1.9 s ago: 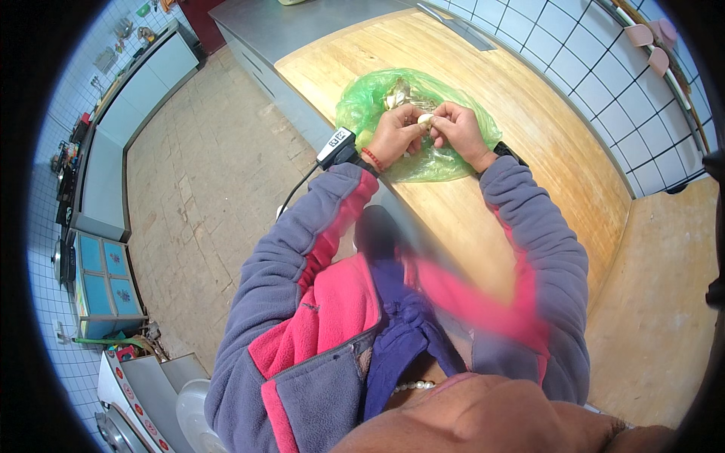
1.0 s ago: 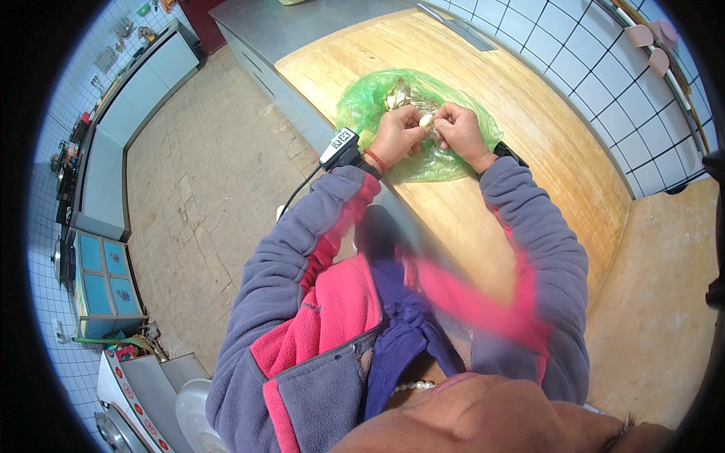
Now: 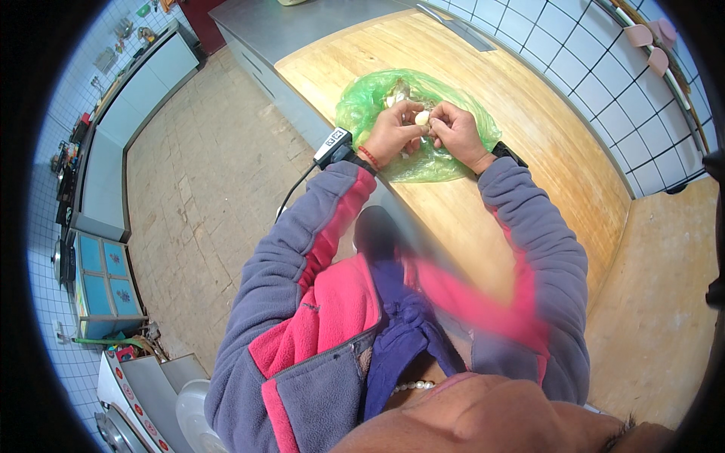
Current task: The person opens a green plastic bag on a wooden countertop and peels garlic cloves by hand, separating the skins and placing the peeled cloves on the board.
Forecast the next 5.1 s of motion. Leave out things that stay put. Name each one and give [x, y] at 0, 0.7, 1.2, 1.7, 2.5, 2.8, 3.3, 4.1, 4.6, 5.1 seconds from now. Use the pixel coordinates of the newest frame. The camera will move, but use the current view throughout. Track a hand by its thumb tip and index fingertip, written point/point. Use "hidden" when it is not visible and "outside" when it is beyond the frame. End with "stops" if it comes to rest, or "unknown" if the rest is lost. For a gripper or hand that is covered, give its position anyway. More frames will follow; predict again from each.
right hand: [430, 119]/[431, 122] [443, 111]/[441, 113] [428, 120]/[424, 119] [428, 122]/[428, 128] [431, 122]/[431, 125] [430, 121]/[430, 125] [426, 122]/[429, 125] [431, 126]/[430, 129] [431, 116]/[433, 122] [432, 120]/[433, 124]

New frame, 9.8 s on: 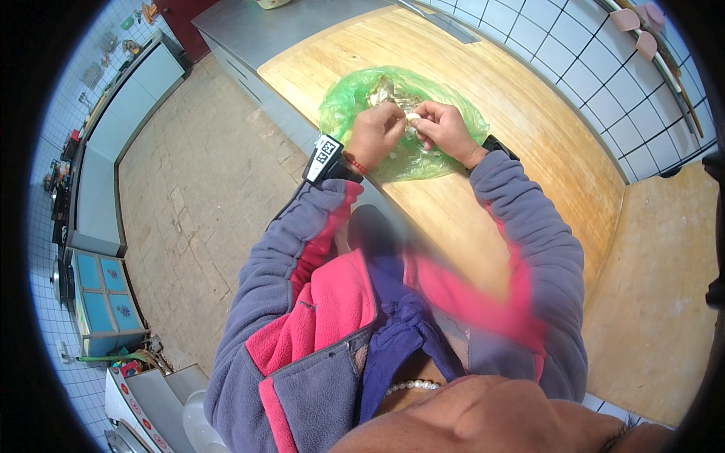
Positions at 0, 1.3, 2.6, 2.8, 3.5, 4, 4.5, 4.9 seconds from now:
pale garlic clove: [412, 118] [412, 119] [410, 119] [411, 119] [412, 119] [417, 124] [443, 121] [463, 119]
left hand: [400, 119]/[401, 116] [402, 122]/[399, 122] [403, 120]/[401, 119] [403, 120]/[401, 118] [407, 115]/[400, 118] [402, 115]/[402, 117] [405, 136]/[408, 130] [411, 157]/[423, 146]
right hand: [412, 120]/[412, 122] [412, 122]/[413, 126] [413, 119]/[416, 131] [413, 118]/[417, 131] [415, 117]/[416, 130] [423, 118]/[416, 133] [488, 100]/[497, 106] [440, 95]/[439, 96]

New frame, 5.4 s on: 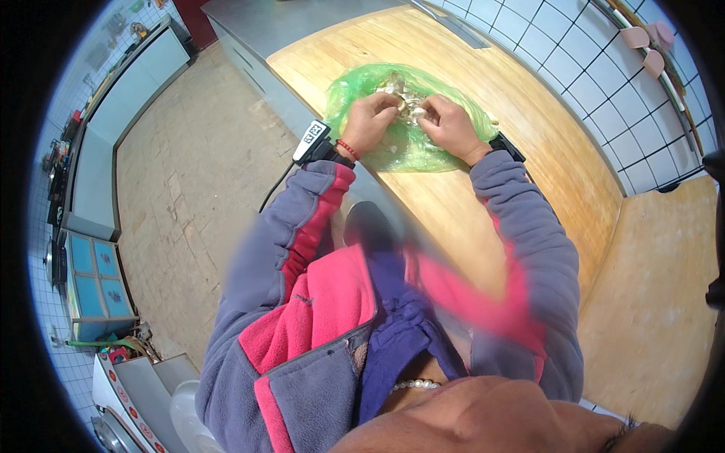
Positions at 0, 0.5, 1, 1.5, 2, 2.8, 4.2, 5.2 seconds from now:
left hand: [395, 110]/[401, 106] [408, 111]/[413, 109] [405, 114]/[408, 115] [404, 110]/[405, 113] [411, 114]/[414, 108] [414, 117]/[415, 111] [409, 111]/[414, 105] [411, 111]/[416, 107]

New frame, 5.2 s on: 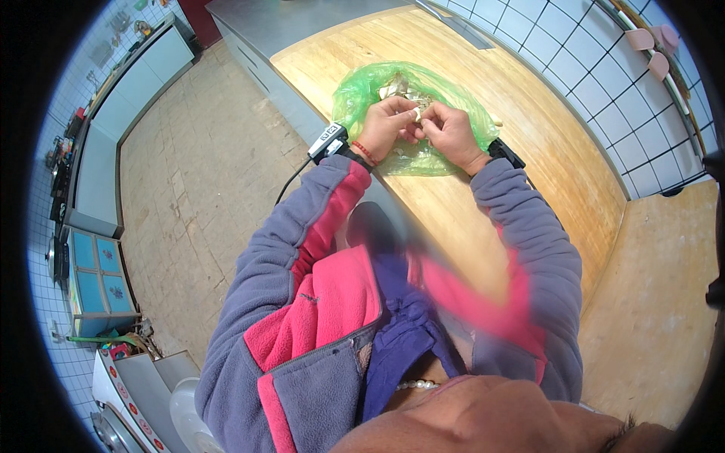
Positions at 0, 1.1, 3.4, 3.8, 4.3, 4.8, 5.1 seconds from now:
pale garlic clove: [417, 113] [422, 116] [419, 117] [421, 115] [433, 103] [428, 107] [423, 109]
right hand: [423, 120]/[424, 125] [430, 115]/[428, 118] [417, 127]/[418, 119] [429, 115]/[420, 119] [434, 107]/[429, 100] [428, 115]/[430, 109] [427, 114]/[429, 108]

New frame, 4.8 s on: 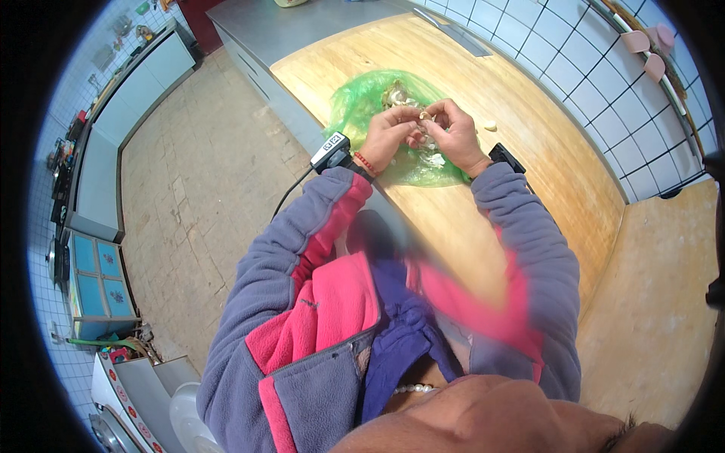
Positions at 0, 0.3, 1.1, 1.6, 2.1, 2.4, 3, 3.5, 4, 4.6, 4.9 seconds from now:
pale garlic clove: [425, 116] [420, 117] [419, 125] [420, 126] [425, 116] [437, 110] [419, 117] [419, 124] [415, 129] [414, 130] [418, 125]
left hand: [417, 123]/[422, 116] [418, 126]/[422, 115] [414, 125]/[418, 127] [410, 122]/[412, 121] [405, 119]/[406, 121] [400, 121]/[401, 121] [413, 118]/[414, 120] [409, 122]/[410, 121] [401, 127]/[403, 125] [404, 125]/[402, 126] [394, 119]/[395, 123]
right hand: [424, 123]/[426, 118] [424, 122]/[426, 116] [423, 130]/[428, 125] [420, 130]/[424, 122] [426, 120]/[426, 110] [435, 112]/[437, 100] [419, 127]/[421, 116] [422, 130]/[415, 119] [419, 133]/[415, 125] [415, 137]/[419, 126] [421, 129]/[421, 122]

